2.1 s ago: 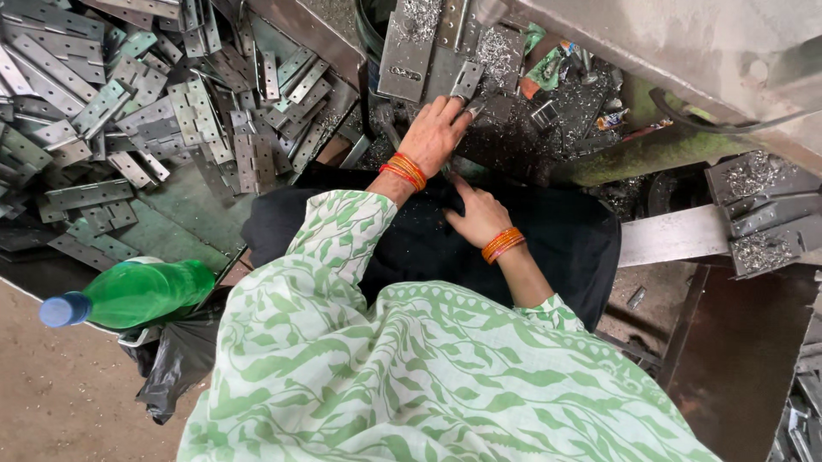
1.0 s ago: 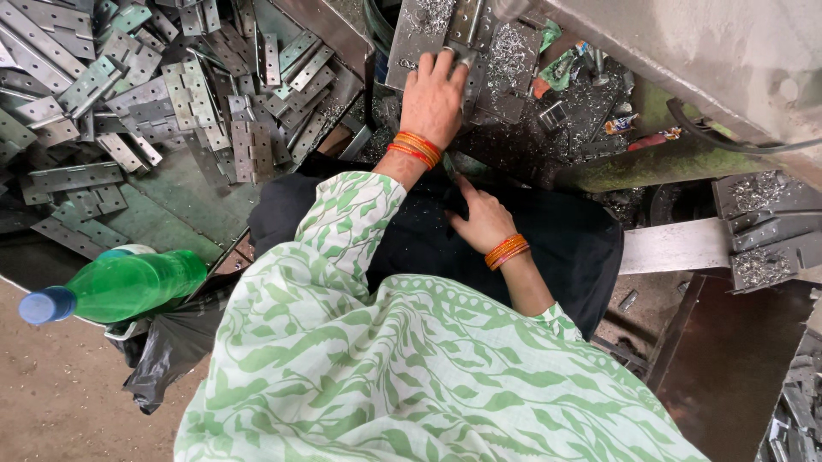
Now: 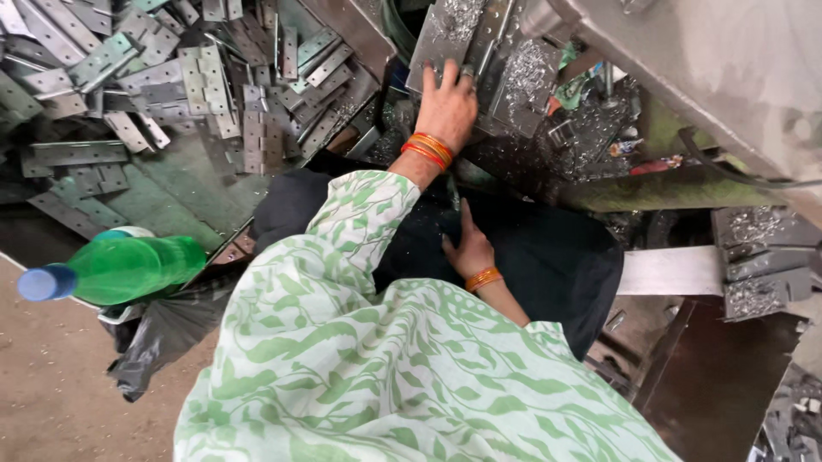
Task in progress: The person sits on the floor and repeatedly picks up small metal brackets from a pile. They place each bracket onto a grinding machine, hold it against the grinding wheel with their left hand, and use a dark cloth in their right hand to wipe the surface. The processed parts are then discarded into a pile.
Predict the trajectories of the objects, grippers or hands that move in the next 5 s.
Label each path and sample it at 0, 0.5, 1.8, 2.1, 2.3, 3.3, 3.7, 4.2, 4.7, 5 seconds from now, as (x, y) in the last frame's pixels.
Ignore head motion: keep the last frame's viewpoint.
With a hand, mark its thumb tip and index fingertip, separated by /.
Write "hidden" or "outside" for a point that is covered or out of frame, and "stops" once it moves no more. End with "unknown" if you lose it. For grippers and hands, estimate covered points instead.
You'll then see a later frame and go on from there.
steel butt hinge: (484, 62) (483, 48) (488, 35) (494, 35) (496, 31) (479, 60) (468, 83) (510, 109) (479, 83) (480, 72)
lever handle wrapped in dark cloth: (451, 226) (450, 227) (447, 223) (441, 231) (451, 217) (457, 211) (459, 211) (472, 230) stops
left hand: (460, 102)/(459, 88) (464, 92)/(462, 82) (467, 78)/(468, 68) (467, 83)/(469, 70) (469, 84)/(470, 70) (455, 112)/(454, 98) (452, 126)/(451, 112) (477, 99)/(483, 86) (467, 108)/(465, 82) (463, 112)/(460, 100)
right hand: (440, 237)/(464, 193) (446, 233)/(464, 191) (450, 236)/(467, 191) (443, 243)/(464, 198) (455, 228)/(472, 184) (452, 221)/(470, 177) (454, 216)/(471, 176) (508, 144)/(535, 113) (480, 138)/(482, 112) (467, 202)/(480, 167)

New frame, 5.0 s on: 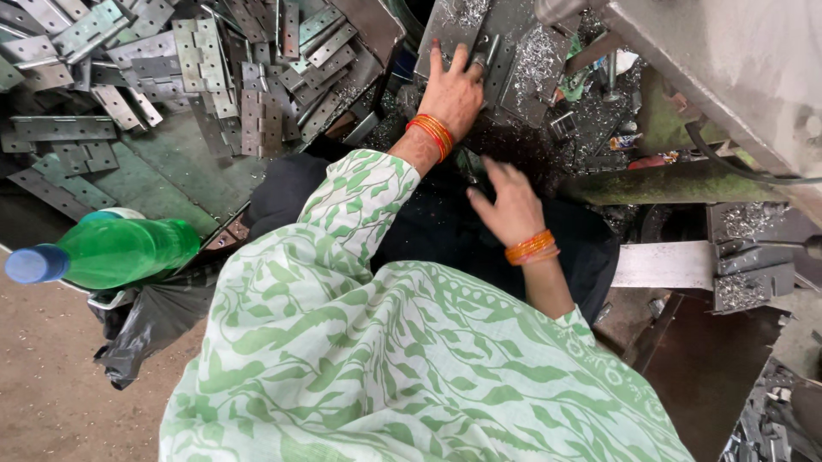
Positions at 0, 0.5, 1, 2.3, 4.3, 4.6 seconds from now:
steel butt hinge: (491, 62) (494, 58) (491, 51) (502, 18) (508, 6) (508, 6)
lever handle wrapped in dark cloth: (485, 199) (464, 211) (445, 216) (440, 222) (458, 180) (482, 183)
left hand: (471, 103)/(469, 90) (473, 97)/(471, 84) (478, 92)/(473, 81) (475, 64)/(475, 54) (262, 10)/outside outside
right hand: (473, 193)/(488, 159) (457, 221)/(480, 175) (444, 231)/(469, 188) (443, 231)/(463, 188) (461, 205)/(472, 171) (463, 201)/(473, 168)

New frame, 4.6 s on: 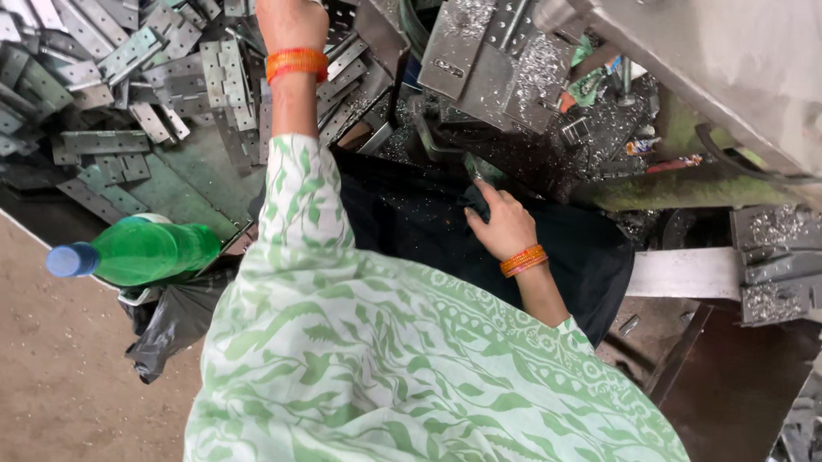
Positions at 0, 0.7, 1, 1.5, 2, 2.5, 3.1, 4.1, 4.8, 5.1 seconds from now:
steel butt hinge: (312, 4) (487, 71) (487, 62) (489, 56) (488, 53) (500, 42) (501, 41) (501, 27) (492, 75) (486, 86)
lever handle wrapped in dark cloth: (475, 199) (471, 207) (468, 206) (465, 206) (443, 222) (459, 214) (458, 217) (439, 227) (473, 211) (478, 210)
left hand: (314, 2)/outside (470, 117)/(477, 96) (468, 106)/(466, 94) (470, 109)/(466, 96) (473, 103)/(471, 90) (473, 94)/(471, 85) (477, 80)/(476, 69) (482, 77)/(482, 58) (471, 120)/(467, 112) (464, 124)/(464, 109)
right hand: (467, 212)/(478, 179) (465, 215)/(479, 176) (461, 219)/(484, 173) (461, 215)/(482, 174) (447, 237)/(472, 197) (462, 230)/(481, 187) (461, 229)/(480, 187) (442, 240)/(463, 198) (463, 220)/(483, 176) (464, 220)/(484, 175)

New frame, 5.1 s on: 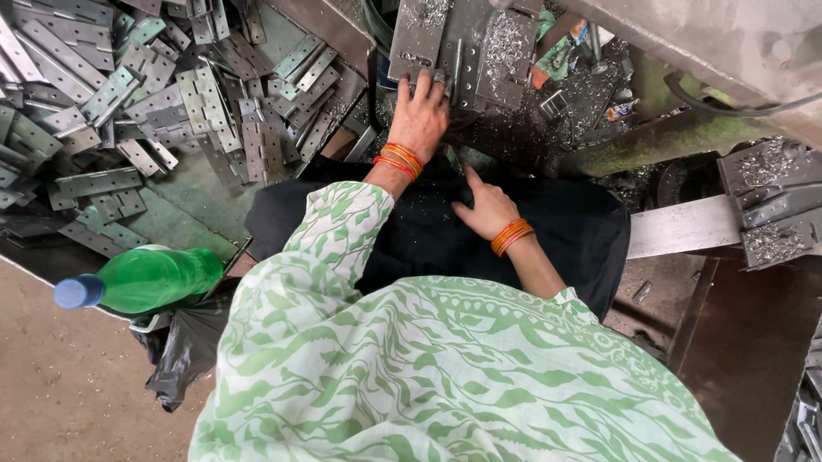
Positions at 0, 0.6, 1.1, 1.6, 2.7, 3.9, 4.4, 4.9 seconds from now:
steel butt hinge: (457, 73) (473, 89) (503, 54) (457, 68) (466, 51) (470, 22) (472, 9) (462, 10)
lever handle wrapped in dark cloth: (461, 190) (457, 205) (457, 205) (457, 205) (448, 204) (442, 218) (434, 220) (427, 202)
left hand: (442, 113)/(440, 98) (449, 83)/(451, 68) (469, 39)/(480, 8) (445, 114)/(439, 101) (451, 94)/(447, 85) (453, 76)/(453, 59) (450, 64)/(448, 49) (316, 46)/(311, 43)
right hand: (456, 207)/(469, 160) (487, 145)/(509, 104) (523, 95)/(526, 78) (458, 197)/(467, 159) (459, 219)/(471, 174) (454, 224)/(465, 176) (444, 227)/(457, 183) (447, 208)/(456, 166)

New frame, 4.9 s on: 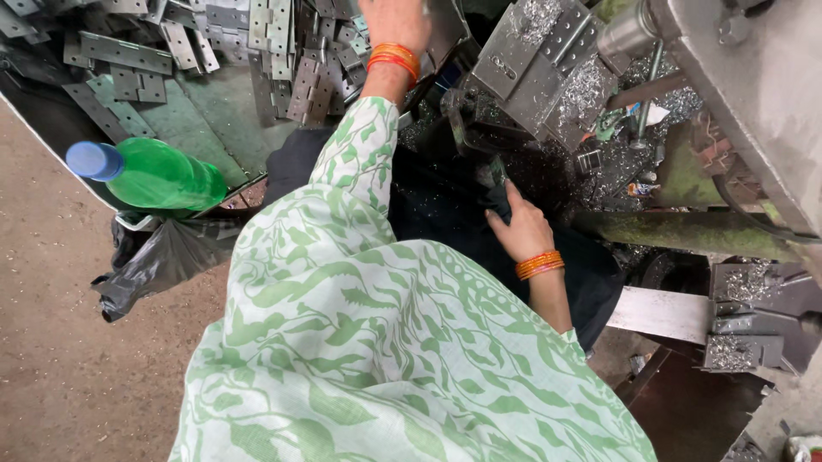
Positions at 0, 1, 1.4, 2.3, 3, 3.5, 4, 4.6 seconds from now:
steel butt hinge: (390, 19) (394, 24) (473, 0) (550, 69) (563, 66) (565, 54) (572, 51) (575, 36)
lever handle wrapped in dark cloth: (498, 200) (502, 198) (509, 198) (508, 196) (481, 218) (499, 203) (497, 211) (479, 213)
left hand: (418, 11)/(413, 6) (397, 46)/(388, 28) (445, 13)/outside (522, 113)/(521, 105) (529, 113)/(525, 110) (528, 97)/(526, 89) (529, 86)/(531, 76) (531, 88)/(540, 71)
right hand: (488, 214)/(509, 178) (488, 213)/(509, 177) (488, 211)/(508, 176) (489, 211)/(508, 176) (464, 235)/(495, 196) (487, 219)/(510, 185) (483, 223)/(510, 184) (467, 230)/(495, 189)

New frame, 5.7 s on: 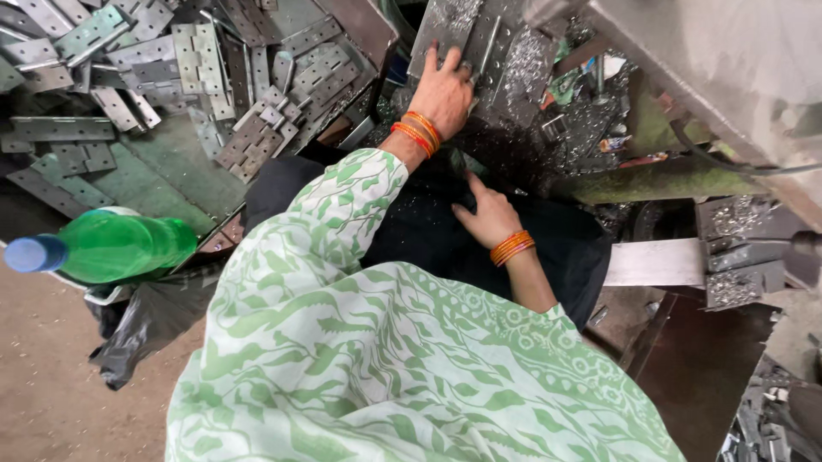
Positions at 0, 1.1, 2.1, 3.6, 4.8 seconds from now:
steel butt hinge: (488, 49) (525, 79) (482, 57) (494, 27) (491, 24)
lever handle wrapped in dark cloth: (464, 195) (485, 215) (468, 200) (447, 219) (465, 192)
left hand: (461, 104)/(460, 89) (492, 67)/(500, 55) (464, 103)/(463, 90) (473, 67)/(471, 53) (336, 36)/(331, 28)
right hand: (456, 210)/(470, 169) (535, 119)/(550, 108) (457, 210)/(477, 170) (438, 229)/(459, 191) (459, 203)/(471, 169)

